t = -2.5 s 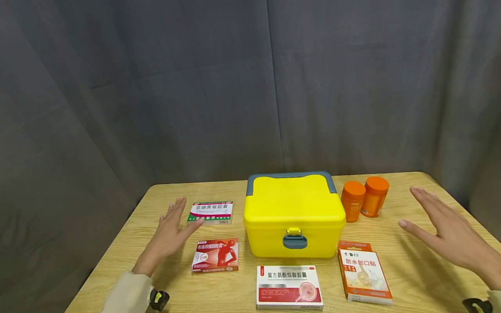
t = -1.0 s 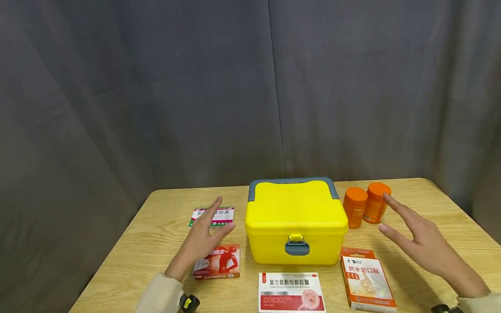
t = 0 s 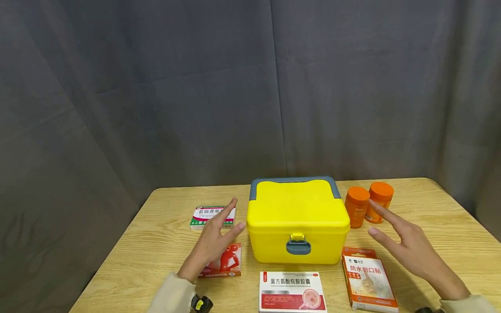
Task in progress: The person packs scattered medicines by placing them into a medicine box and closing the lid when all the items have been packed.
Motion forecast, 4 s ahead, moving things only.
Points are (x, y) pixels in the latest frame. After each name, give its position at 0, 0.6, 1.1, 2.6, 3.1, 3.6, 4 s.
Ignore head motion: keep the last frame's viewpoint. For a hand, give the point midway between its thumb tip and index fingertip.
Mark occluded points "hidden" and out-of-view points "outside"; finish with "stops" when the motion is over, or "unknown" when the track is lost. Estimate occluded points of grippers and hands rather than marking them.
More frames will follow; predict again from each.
left hand: (242, 207) (248, 212) (249, 215) (254, 215) (254, 213) (252, 209) (252, 204)
right hand: (362, 212) (352, 216) (346, 218) (340, 219) (340, 218) (341, 212) (341, 207)

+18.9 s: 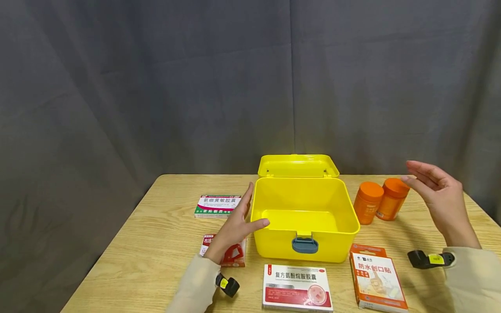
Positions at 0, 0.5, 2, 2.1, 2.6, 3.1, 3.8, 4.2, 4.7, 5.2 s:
orange medicine bottle: (392, 199) (392, 199) (392, 199) (392, 199) (393, 200) (394, 201) (400, 198) (399, 192) (404, 189) (403, 187)
right hand: (396, 170) (395, 181) (390, 187) (390, 188) (389, 189) (391, 189) (399, 185) (396, 180) (400, 175) (399, 173)

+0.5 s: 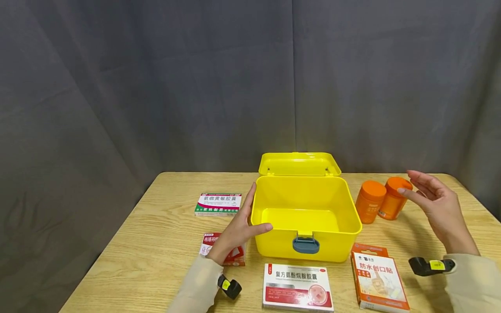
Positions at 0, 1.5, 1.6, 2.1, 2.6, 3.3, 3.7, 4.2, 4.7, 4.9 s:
orange medicine bottle: (395, 198) (394, 198) (395, 199) (395, 199) (397, 200) (403, 197) (402, 192) (407, 188) stops
right hand: (398, 180) (392, 187) (392, 187) (391, 188) (394, 188) (402, 185) (399, 179) (403, 174) stops

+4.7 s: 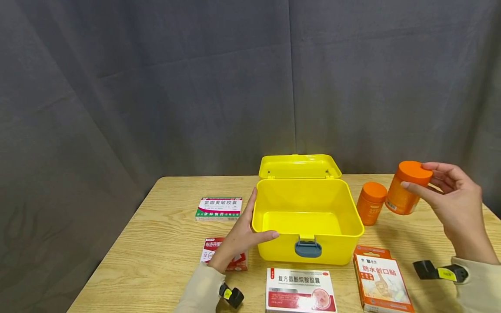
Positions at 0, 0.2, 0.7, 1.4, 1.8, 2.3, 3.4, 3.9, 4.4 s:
orange medicine bottle: (408, 188) (409, 187) (407, 186) (406, 184) (400, 182) (393, 181) (363, 175) (346, 175) (329, 178)
right hand: (403, 173) (404, 173) (403, 172) (403, 170) (397, 169) (393, 168) (363, 160) (345, 160) (327, 162)

